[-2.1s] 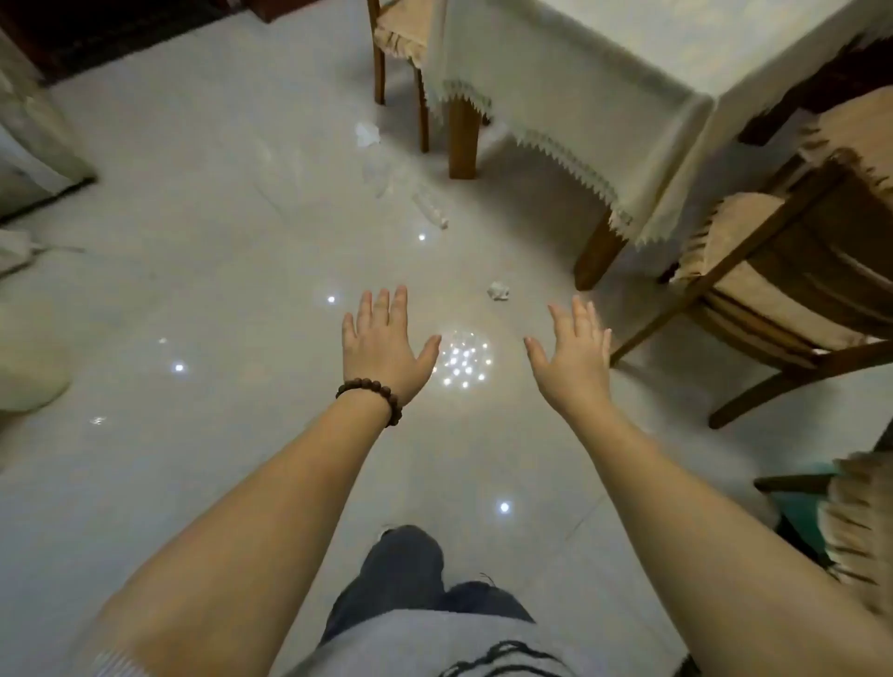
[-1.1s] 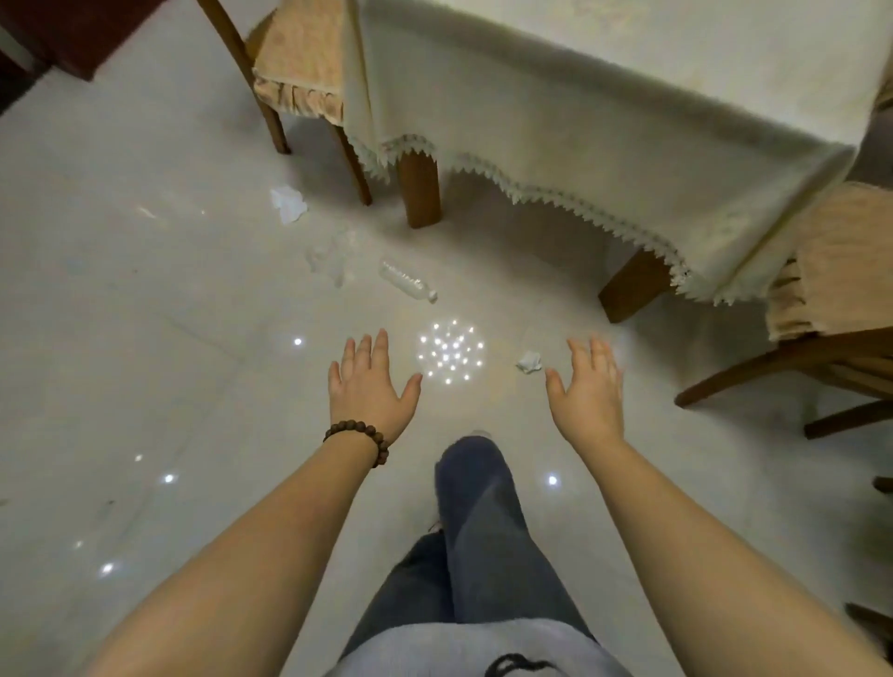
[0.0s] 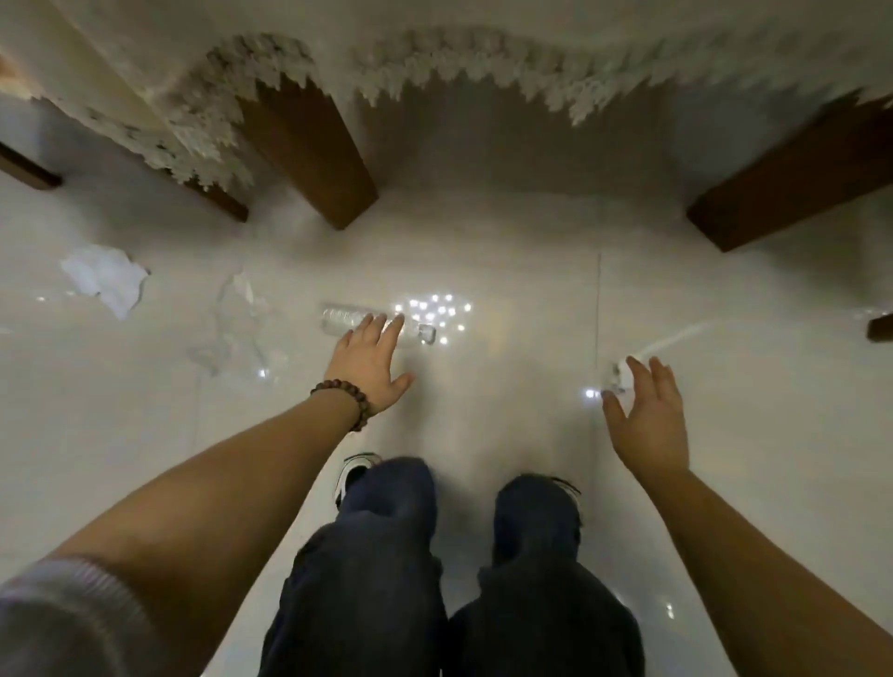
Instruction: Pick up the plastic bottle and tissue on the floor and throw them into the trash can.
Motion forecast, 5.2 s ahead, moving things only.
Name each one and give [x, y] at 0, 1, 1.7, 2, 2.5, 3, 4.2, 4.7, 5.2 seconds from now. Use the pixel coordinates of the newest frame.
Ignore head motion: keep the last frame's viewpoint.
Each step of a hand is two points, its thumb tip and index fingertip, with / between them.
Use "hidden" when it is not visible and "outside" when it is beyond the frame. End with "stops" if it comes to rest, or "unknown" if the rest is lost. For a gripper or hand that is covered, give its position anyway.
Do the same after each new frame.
clear plastic bottle: [374, 325] [483, 309] [450, 281] hidden hidden hidden hidden hidden hidden
small crumpled white tissue: [621, 377] [623, 368] [733, 325] hidden hidden hidden hidden hidden hidden
left hand: [412, 371]/[396, 312] [501, 325]/[491, 283] [518, 321]/[436, 236] unknown
right hand: [605, 392]/[630, 361] [614, 376]/[629, 361] [720, 339]/[738, 289] unknown

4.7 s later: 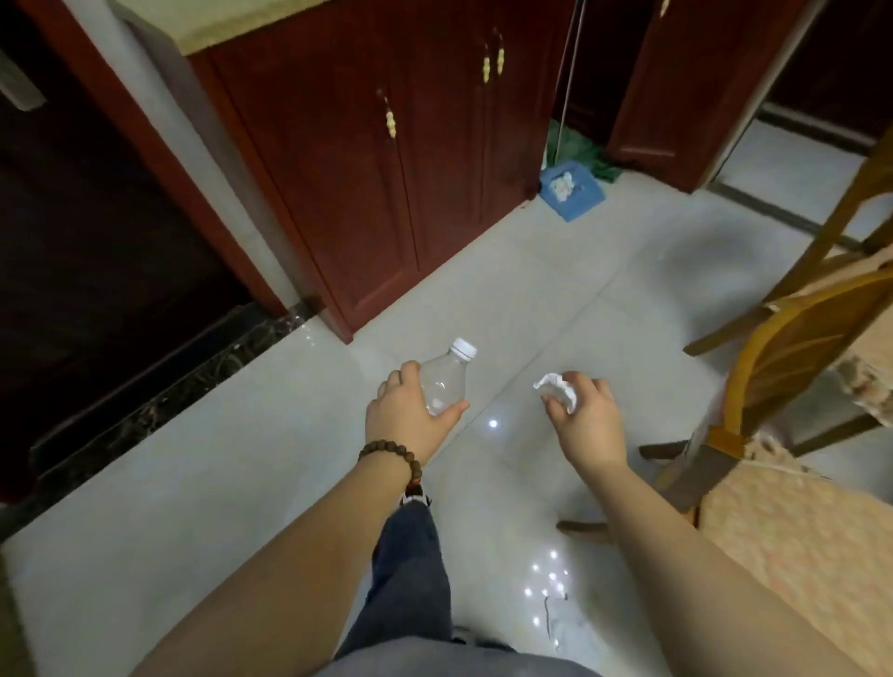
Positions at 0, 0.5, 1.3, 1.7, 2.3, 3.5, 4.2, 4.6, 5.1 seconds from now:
clear plastic bottle: [440, 381] [481, 195] [691, 75] [769, 49] [888, 29] outside outside outside hidden
small crumpled white tissue: [557, 388] [576, 236] [741, 126] [807, 101] outside outside outside outside outside
left hand: [466, 399]/[422, 369] [494, 198]/[469, 179] [703, 69]/[686, 60] [779, 40]/[766, 32] outside/[889, 13] outside outside outside outside
right hand: [548, 401]/[553, 385] [563, 222]/[571, 216] [739, 100]/[749, 102] [804, 74]/[815, 77] outside outside outside outside outside

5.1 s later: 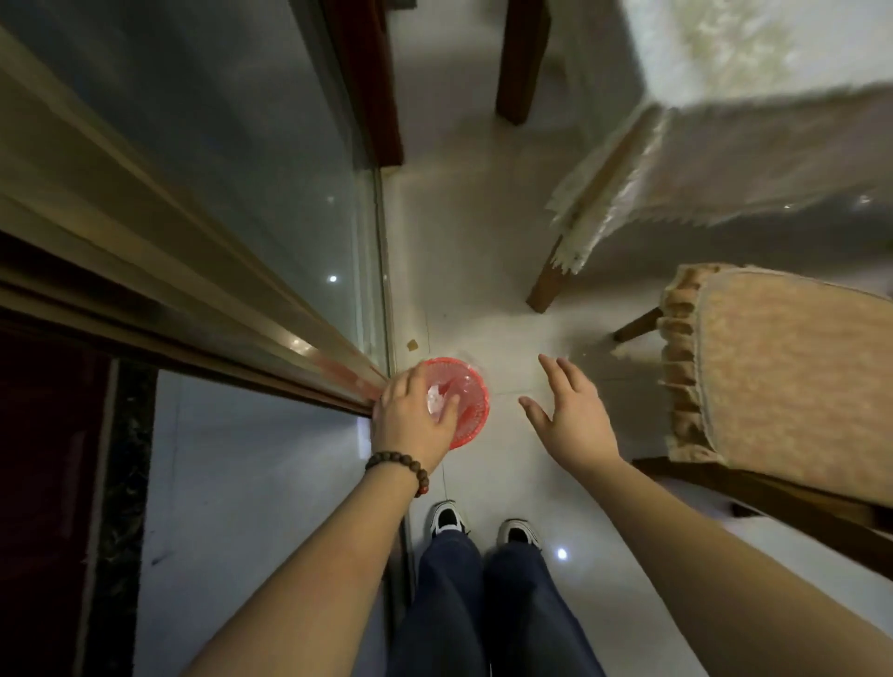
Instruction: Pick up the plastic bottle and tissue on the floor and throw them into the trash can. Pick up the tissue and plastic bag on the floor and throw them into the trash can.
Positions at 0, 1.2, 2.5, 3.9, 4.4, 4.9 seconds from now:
left hand: [452, 392]/[423, 360] outside outside outside outside outside
right hand: [523, 392]/[545, 351] outside outside outside outside outside

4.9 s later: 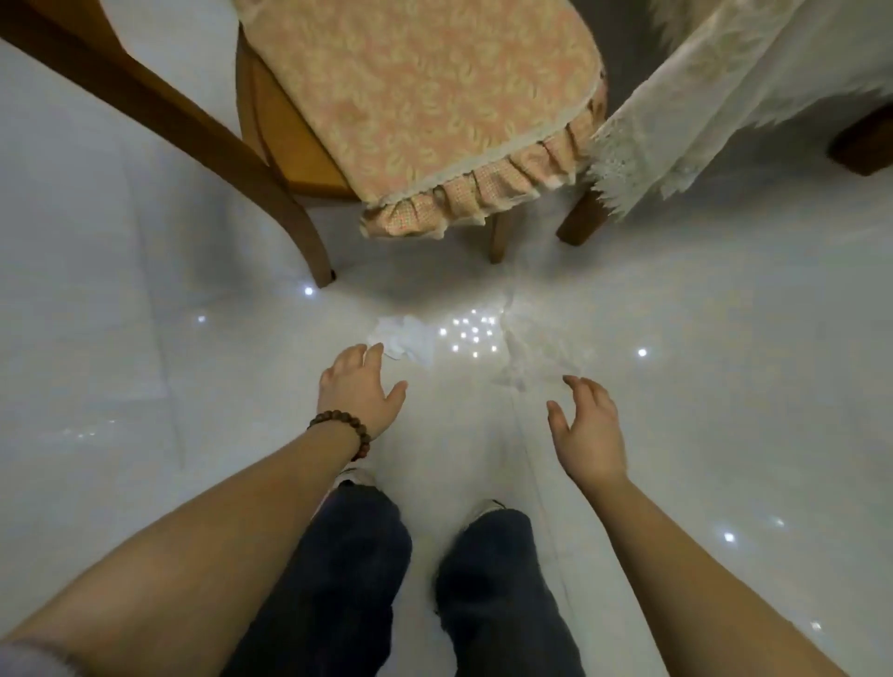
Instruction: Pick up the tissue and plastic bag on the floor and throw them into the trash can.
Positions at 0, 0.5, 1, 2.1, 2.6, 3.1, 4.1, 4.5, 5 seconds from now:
larger white tissue: [402, 338] [414, 338] [445, 341] [401, 350] outside outside outside outside outside
clear plastic bag: [541, 349] [541, 349] [541, 349] [547, 334] hidden hidden outside outside outside
left hand: [401, 378]/[377, 342] [427, 352]/[390, 317] [434, 341]/[436, 330] [378, 363]/[377, 339] unknown
right hand: [554, 403]/[568, 378] [523, 362]/[530, 345] [523, 359]/[549, 332] [550, 365]/[549, 369] outside outside outside outside outside

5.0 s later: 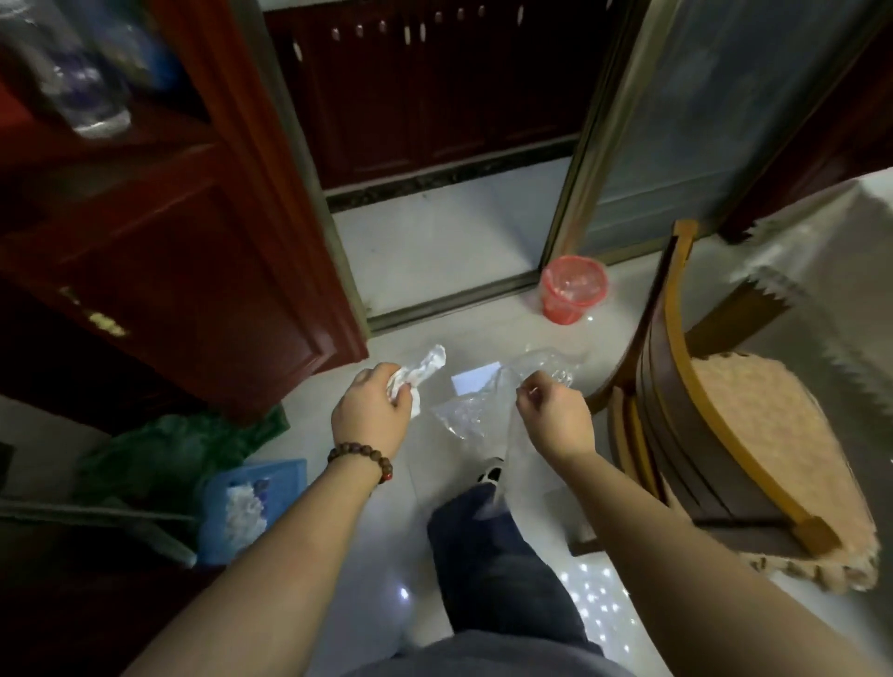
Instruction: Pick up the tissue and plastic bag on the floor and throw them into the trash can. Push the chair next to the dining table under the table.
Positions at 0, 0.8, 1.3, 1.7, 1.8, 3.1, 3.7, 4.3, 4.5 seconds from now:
larger white tissue: [416, 374] [527, 166] [555, 181] [557, 235] [559, 238] [576, 282] [569, 279] stops
clear plastic bag: [502, 398] [572, 201] [576, 214] [573, 273] [571, 278] [582, 294] [582, 294] hidden hidden
left hand: [403, 384]/[399, 371] [517, 164]/[515, 165] [547, 178]/[549, 179] [551, 233]/[553, 234] [553, 237]/[555, 238] [571, 288]/[582, 282] [590, 250]/[595, 239] [634, 145]/[647, 133] [649, 134]/[666, 119]
right hand: [521, 389]/[525, 396] [580, 193]/[582, 197] [597, 209]/[602, 198] [594, 265]/[589, 265] [586, 269]/[584, 267] [595, 278]/[609, 269] [608, 260]/[624, 259] [650, 165]/[676, 165] [663, 151]/[692, 151]

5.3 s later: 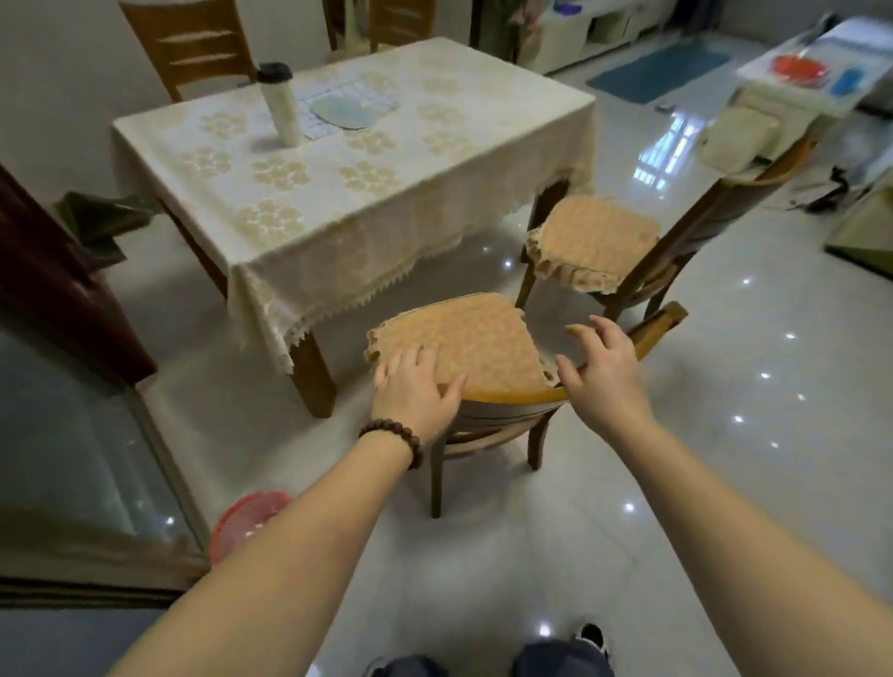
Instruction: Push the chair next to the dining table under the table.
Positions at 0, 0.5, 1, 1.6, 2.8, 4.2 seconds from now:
wooden chair with peach cushion: [467, 363] [565, 353] [556, 348] [562, 341] [484, 249] [400, 210]
left hand: [462, 368]/[435, 339] [553, 358]/[512, 347] [546, 417]/[502, 365] [514, 395]/[510, 401] [451, 281]/[444, 286] [358, 220]/[350, 224]
right hand: [559, 353]/[571, 324] [636, 340]/[627, 314] [622, 366]/[594, 347] [631, 347]/[625, 345] [535, 240]/[536, 237] [430, 187]/[429, 186]

